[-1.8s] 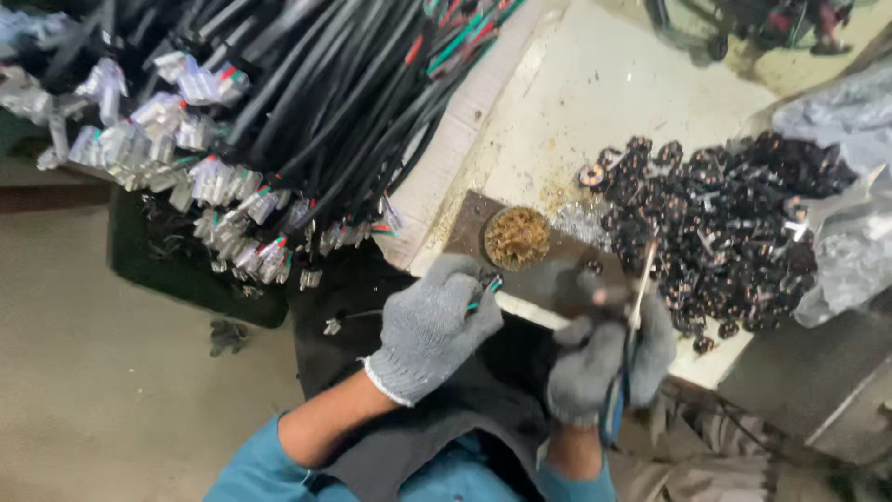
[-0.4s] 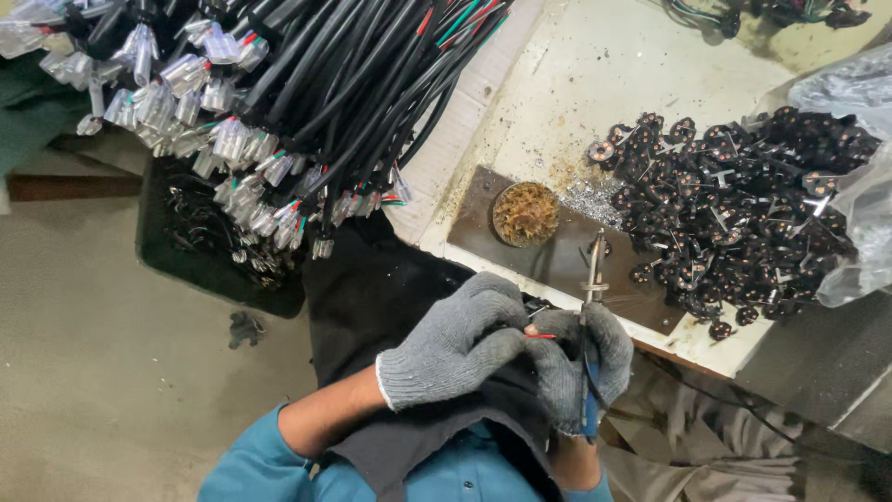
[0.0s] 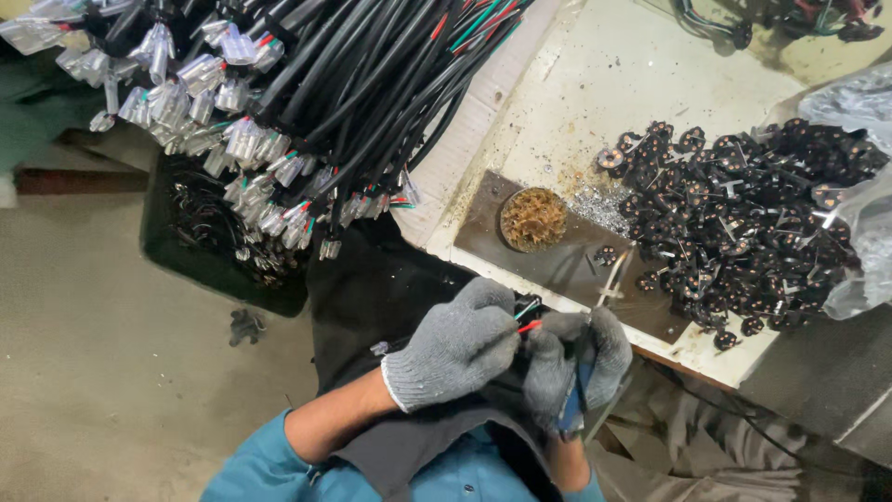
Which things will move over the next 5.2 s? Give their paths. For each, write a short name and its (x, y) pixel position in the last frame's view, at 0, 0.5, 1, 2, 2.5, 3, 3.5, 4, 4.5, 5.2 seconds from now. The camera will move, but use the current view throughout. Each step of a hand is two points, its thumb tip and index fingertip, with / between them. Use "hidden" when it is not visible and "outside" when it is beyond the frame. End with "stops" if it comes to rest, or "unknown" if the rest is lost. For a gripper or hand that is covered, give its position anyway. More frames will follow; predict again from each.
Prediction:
blue-handled soldering iron: (590, 342) (608, 301) (563, 298) (576, 305) (561, 300) (573, 312) (581, 340) (582, 332) (586, 327) (590, 323)
black cable with red and green wires: (521, 319) (488, 239) (510, 266) (523, 275) (519, 274) (513, 268) (511, 260) stops
left hand: (513, 344)/(509, 331) (502, 243)/(489, 240) (501, 263)/(497, 259) (517, 292)/(514, 278) (519, 287)/(513, 274) (520, 286)/(507, 274) (524, 270)/(507, 260) (522, 279)/(504, 267) stops
right hand: (548, 324)/(615, 304) (565, 282)/(615, 282) (508, 284)/(538, 270) (535, 284)/(564, 280) (538, 286)/(571, 275) (558, 306)/(573, 284) (564, 331)/(564, 309) (567, 322)/(569, 297) (574, 326)/(576, 299) (577, 325)/(575, 296)

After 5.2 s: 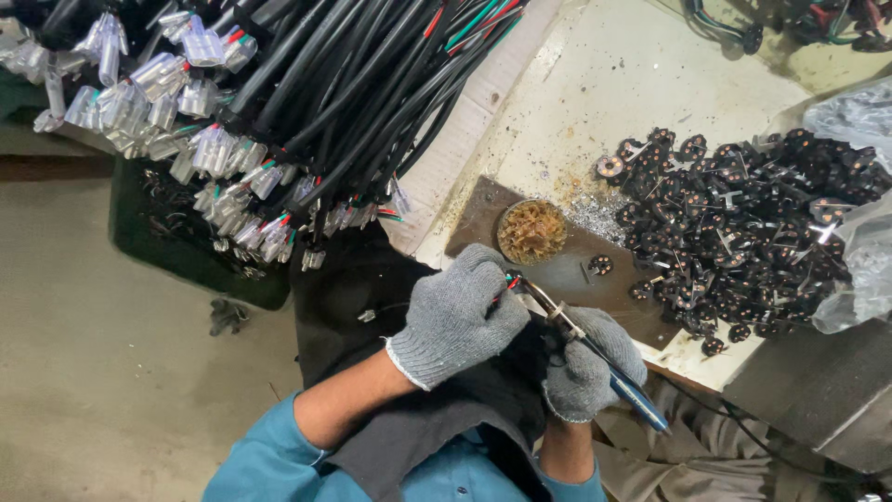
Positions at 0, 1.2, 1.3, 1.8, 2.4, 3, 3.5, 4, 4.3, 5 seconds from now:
blue-handled soldering iron: (587, 342) (592, 349) (592, 355) (578, 360) (582, 356) (583, 354) (583, 352) (588, 355) (705, 416) (619, 311)
right hand: (574, 344)/(572, 313) (583, 353)/(578, 322) (580, 351)/(579, 324) (569, 349)/(566, 325) (572, 347)/(569, 322) (567, 348)/(568, 323) (566, 348)/(565, 321) (573, 351)/(576, 325) (658, 358)/(688, 359) (597, 280)/(624, 273)

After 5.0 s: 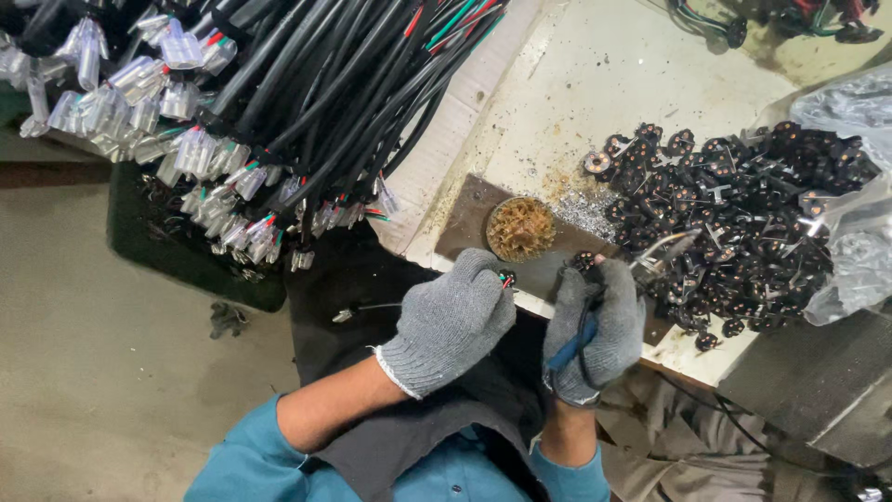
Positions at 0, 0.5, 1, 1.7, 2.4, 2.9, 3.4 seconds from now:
blue-handled soldering iron: (602, 304) (599, 307) (576, 308) (590, 312) (572, 311) (580, 315) (583, 308)
black cable with red and green wires: (502, 282) (502, 285) (468, 266) (468, 272) (460, 274) (504, 292) (474, 257)
round black switch part with copper contacts: (585, 262) (537, 272) (551, 276) (527, 283) stops
left hand: (510, 300)/(495, 290) (505, 306)/(490, 296) (477, 282)/(463, 276) (477, 283)/(464, 273) (471, 281)/(456, 270) (505, 302)/(492, 297) (479, 267)/(464, 261)
right hand: (581, 274)/(606, 266) (551, 287)/(607, 276) (543, 281)/(583, 272) (577, 286)/(590, 279) (558, 285)/(563, 272) (556, 290)/(566, 280) (561, 281)/(574, 271)

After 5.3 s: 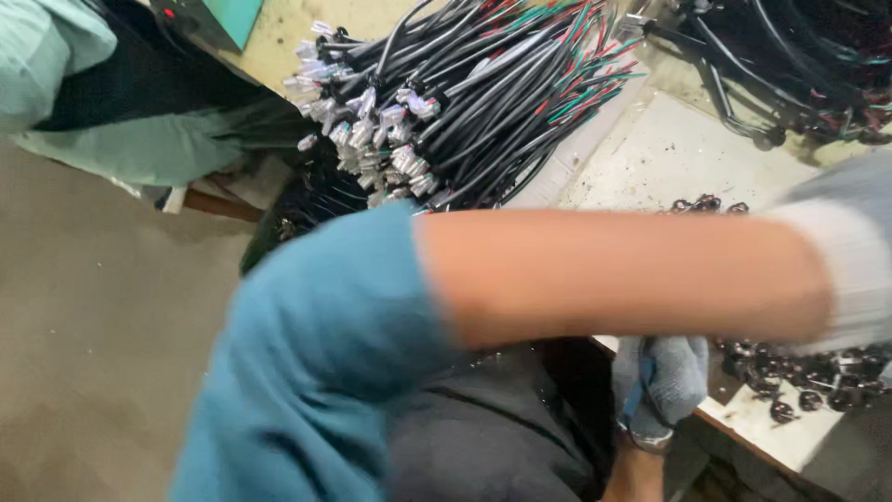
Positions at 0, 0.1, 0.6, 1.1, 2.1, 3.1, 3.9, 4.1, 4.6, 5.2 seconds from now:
blue-handled soldering iron: (641, 374) (674, 357) (675, 392) (846, 444) (662, 386) (665, 396) (662, 383) (680, 394) (670, 380) (652, 409)
black cable with red and green wires: hidden hidden (485, 252) (581, 369) (593, 375) (609, 378) (592, 366) (567, 316) (571, 303) (592, 313)
round black switch part with copper contacts: hidden (657, 310) (675, 313) stops
right hand: (646, 320)/(666, 314) (654, 331)/(680, 325) (660, 378)/(679, 361) (631, 397)/(672, 386) (601, 383)/(656, 362) (610, 388)/(662, 367) (606, 376)/(656, 355) (636, 357)/(682, 355) (685, 367)/(679, 350) (642, 395)/(649, 385)

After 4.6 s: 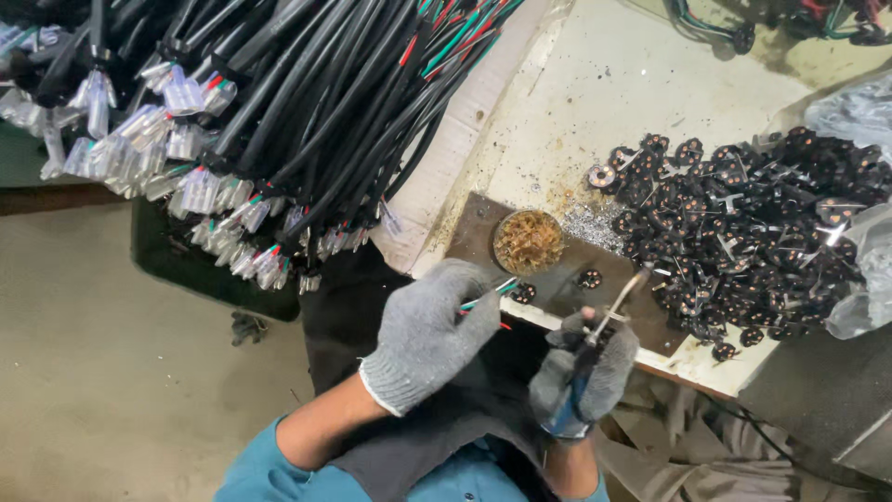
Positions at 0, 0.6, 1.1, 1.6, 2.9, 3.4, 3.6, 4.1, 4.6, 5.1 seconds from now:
blue-handled soldering iron: (590, 349) (575, 377) (575, 381) (597, 382) (691, 441) (652, 386) (635, 339) (628, 328) (704, 415) (572, 384)
black cable with red and green wires: (479, 303) (503, 308) (505, 315) (507, 320) (512, 326) (488, 330) (486, 321) (486, 321) (493, 320) (522, 342)
round black switch part with copper contacts: (523, 293) (523, 293) (523, 293) (523, 293) (531, 311) (509, 316) (508, 306) (507, 306) (513, 306) (529, 326)
round black switch part with copper contacts: (590, 279) (590, 279) (590, 279) (590, 279) (590, 279) (590, 279) (603, 297) (607, 294) (619, 286) (619, 286)
left hand: (496, 302)/(485, 290) (521, 314)/(508, 299) (523, 319)/(508, 306) (524, 321)/(508, 310) (523, 331)/(509, 322) (508, 330)/(491, 324) (499, 322)/(482, 318) (501, 319)/(483, 314) (507, 320)/(492, 317) (510, 371)/(516, 341)
right hand: (602, 336)/(598, 314) (564, 367)/(572, 350) (565, 364)/(566, 351) (583, 376)/(587, 350) (673, 425)/(672, 385) (633, 374)/(689, 352) (615, 310)/(645, 301) (584, 293)/(626, 281) (656, 363)/(710, 369) (545, 373)/(559, 362)

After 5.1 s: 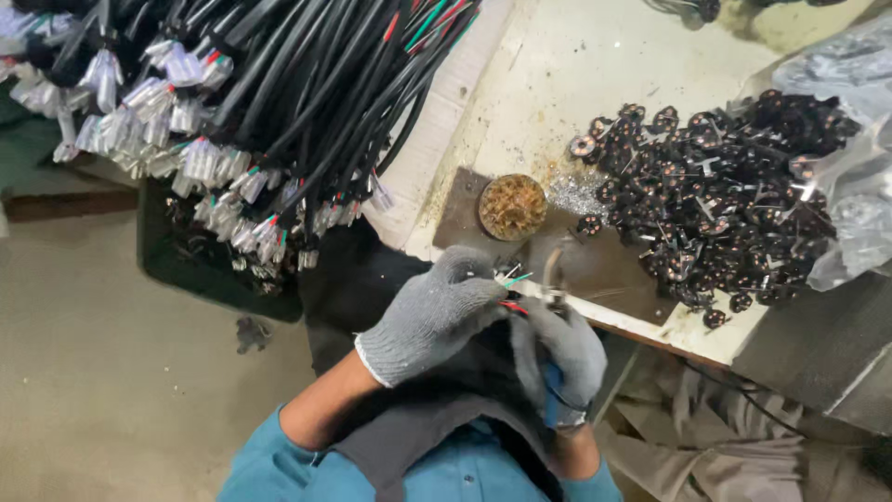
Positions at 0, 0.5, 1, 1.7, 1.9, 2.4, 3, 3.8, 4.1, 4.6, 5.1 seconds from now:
blue-handled soldering iron: (555, 328) (561, 309) (560, 303) (558, 299) (560, 300) (561, 308) (579, 337) (577, 337) (578, 337) (709, 397) (637, 301)
left hand: (497, 315)/(500, 286) (514, 297)/(505, 283) (514, 296)/(498, 286) (520, 295)/(497, 289) (518, 293)/(497, 287) (522, 291)/(497, 285) (525, 292)/(499, 284) (526, 290)/(501, 282) (525, 290)/(500, 283) (521, 284)/(500, 283) (519, 287)/(497, 283)
right hand: (531, 322)/(541, 307) (535, 293)/(546, 286) (526, 284)/(538, 278) (529, 280)/(538, 274) (547, 292)/(569, 265) (548, 306)/(582, 271) (570, 332)/(571, 303) (567, 332)/(568, 309) (571, 332)/(570, 309) (681, 377)/(692, 346) (616, 283)/(653, 259)

